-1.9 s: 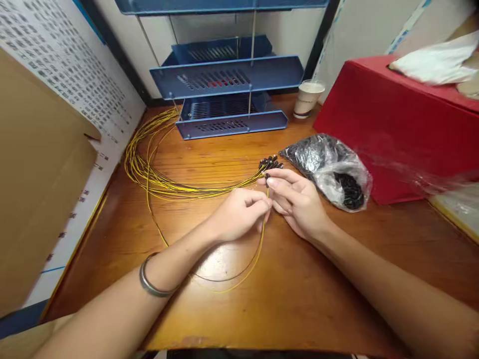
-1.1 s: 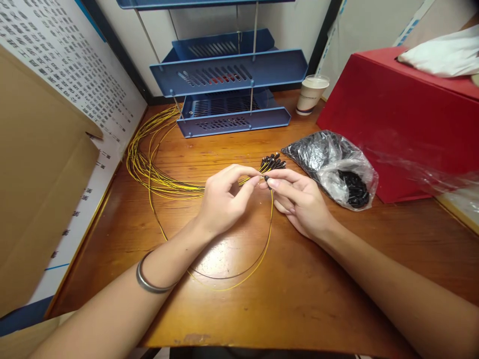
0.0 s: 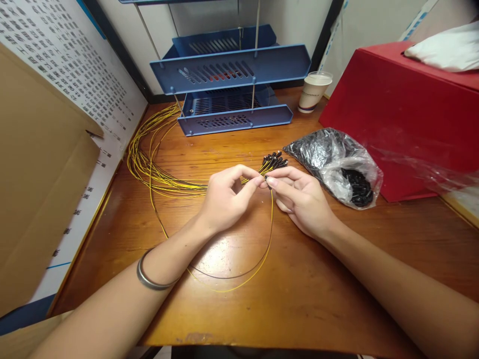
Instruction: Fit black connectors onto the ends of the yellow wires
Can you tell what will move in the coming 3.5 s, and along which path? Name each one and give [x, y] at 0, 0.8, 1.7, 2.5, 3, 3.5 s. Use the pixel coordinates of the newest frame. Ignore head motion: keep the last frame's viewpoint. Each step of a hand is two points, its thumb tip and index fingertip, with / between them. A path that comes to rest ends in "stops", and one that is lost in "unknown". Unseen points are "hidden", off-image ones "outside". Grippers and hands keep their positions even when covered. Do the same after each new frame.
left hand: [263, 180]/[263, 185] [262, 182]/[265, 184] [258, 184]/[262, 183] [256, 184]/[260, 185] [255, 183]/[258, 181] [271, 192]/[273, 206]

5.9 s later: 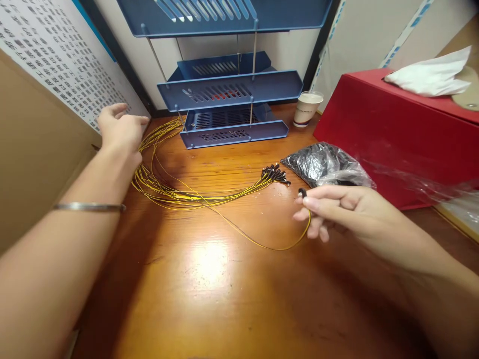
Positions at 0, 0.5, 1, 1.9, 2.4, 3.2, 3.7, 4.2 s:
yellow and black wire pair with connector: [210, 206] [187, 213] [188, 214] [191, 215] [188, 222] [189, 218] stops
left hand: [154, 115]/[134, 107] [271, 212]/[268, 207] [243, 201]/[237, 201] [265, 188]/[264, 192] [266, 192]/[266, 195] [269, 196]/[258, 179] [268, 197]/[261, 190] [268, 196]/[262, 188]
right hand: [300, 200]/[296, 214] [299, 162]/[295, 167] [287, 169]/[287, 171] [274, 175]/[277, 175] [269, 184]/[272, 182] [276, 179]/[276, 172] [280, 174]/[284, 177] [280, 175]/[284, 176]

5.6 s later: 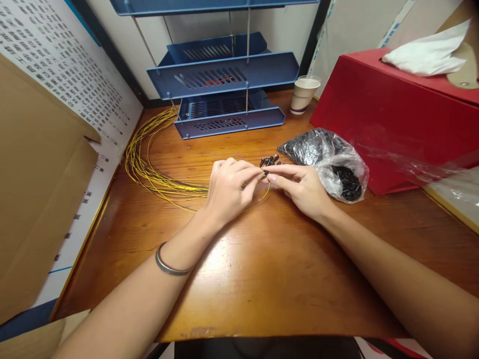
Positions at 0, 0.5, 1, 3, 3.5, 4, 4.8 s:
right hand: [267, 178]/[261, 169] [279, 166]/[279, 163] [313, 151]/[310, 144] [348, 186]/[348, 188] [345, 184]/[346, 184] [343, 185]/[340, 185] [267, 184]/[267, 184]

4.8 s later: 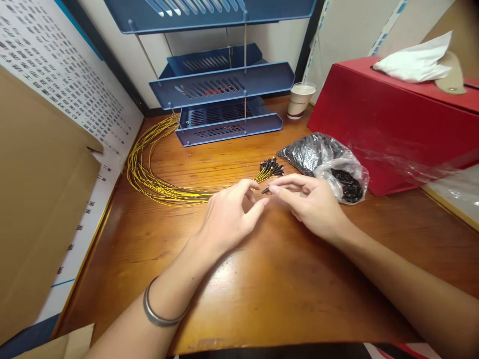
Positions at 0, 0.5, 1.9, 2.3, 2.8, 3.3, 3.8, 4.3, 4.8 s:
bundle of yellow wires: [161, 191] [161, 191] [161, 191] [170, 203] [163, 205] [164, 205] [168, 204] [174, 207] [175, 205]
left hand: [265, 202]/[260, 194] [259, 201]/[261, 200] [238, 192]/[235, 193] [246, 203]/[242, 208] [227, 214]/[228, 222] [247, 216]/[239, 222] [243, 196]/[240, 206] [238, 212]/[235, 217] [248, 210]/[244, 220]
right hand: [269, 189]/[269, 190] [264, 197]/[263, 195] [344, 173]/[347, 175] [268, 193]/[283, 213] [261, 202]/[278, 221] [247, 196]/[237, 211] [253, 199]/[247, 203] [258, 191]/[262, 208] [245, 194]/[247, 217]

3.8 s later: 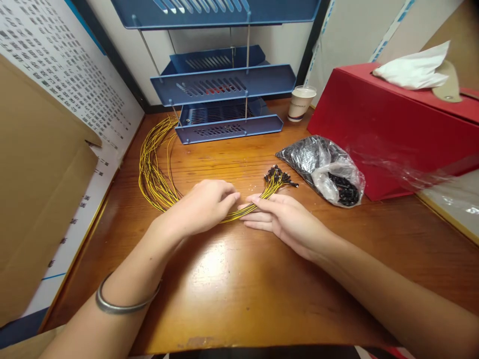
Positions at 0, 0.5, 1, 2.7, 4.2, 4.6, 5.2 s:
bundle of yellow wires: [165, 200] [171, 204] [171, 202] [198, 234] [233, 254] [236, 268] hidden
left hand: [240, 196]/[237, 205] [235, 211]/[231, 216] [244, 209]/[239, 219] unknown
right hand: [250, 199]/[243, 202] [255, 191]/[258, 208] [241, 193]/[243, 216] [292, 306]/[343, 339] unknown

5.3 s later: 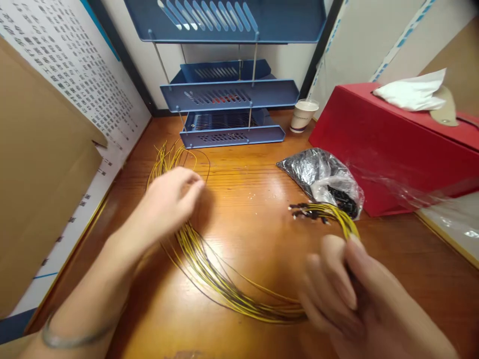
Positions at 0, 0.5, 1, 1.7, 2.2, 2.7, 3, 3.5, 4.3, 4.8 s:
bundle of yellow wires: [213, 282] [185, 276] [156, 246] [153, 260] [153, 259] [152, 252] [155, 249] [154, 256] [153, 264] [152, 265]
left hand: [203, 185]/[203, 188] [290, 297]/[288, 275] [243, 253]/[229, 251] [266, 256]/[257, 260] [277, 224]/[262, 224] [255, 193]/[264, 184] [255, 192]/[259, 185] [264, 195]/[266, 191] [285, 220]/[289, 221] [280, 214]/[283, 219]
right hand: [344, 230]/[350, 298] [276, 189]/[276, 230] [274, 199]/[290, 225] [277, 206]/[288, 213] [276, 209]/[285, 210] [275, 215]/[275, 209] [280, 210]/[279, 207] [285, 201]/[283, 201] [280, 204]/[277, 208] [274, 207]/[271, 207]

